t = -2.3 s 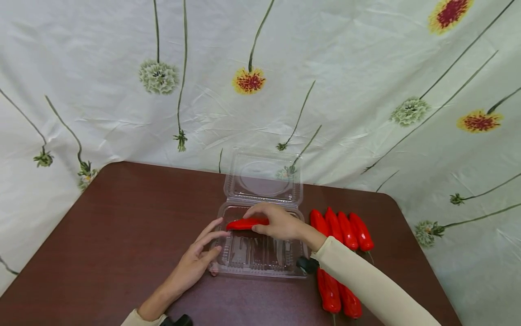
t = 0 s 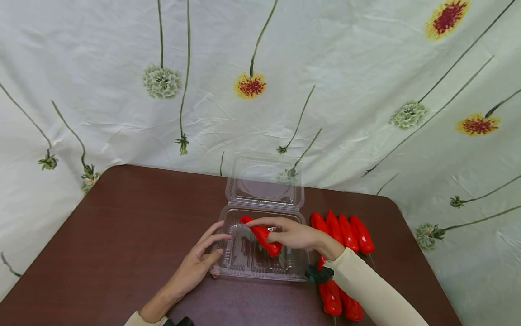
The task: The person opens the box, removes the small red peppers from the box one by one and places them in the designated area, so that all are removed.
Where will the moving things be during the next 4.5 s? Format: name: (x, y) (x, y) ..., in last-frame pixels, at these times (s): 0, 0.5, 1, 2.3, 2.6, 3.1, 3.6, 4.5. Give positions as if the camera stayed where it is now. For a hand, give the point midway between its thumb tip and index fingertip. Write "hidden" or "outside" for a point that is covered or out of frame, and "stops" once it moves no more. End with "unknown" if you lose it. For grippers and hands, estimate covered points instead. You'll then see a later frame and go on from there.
small red pepper: (262, 235) (268, 234) (276, 236) (334, 244) (349, 251) (361, 264) (367, 277) (363, 285)
right hand: (247, 233) (250, 231) (259, 233) (321, 239) (335, 242) (347, 255) (354, 266) (348, 277)

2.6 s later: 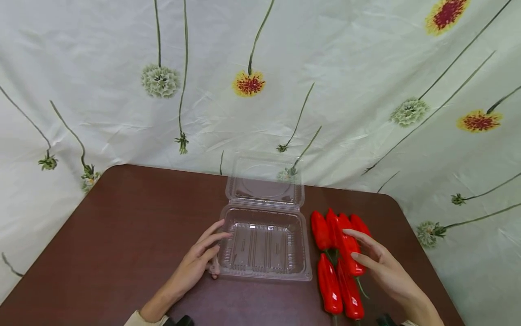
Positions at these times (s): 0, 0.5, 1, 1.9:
small red pepper: (349, 250) (361, 262) (368, 275) (363, 284)
right hand: (335, 241) (348, 253) (354, 265) (348, 275)

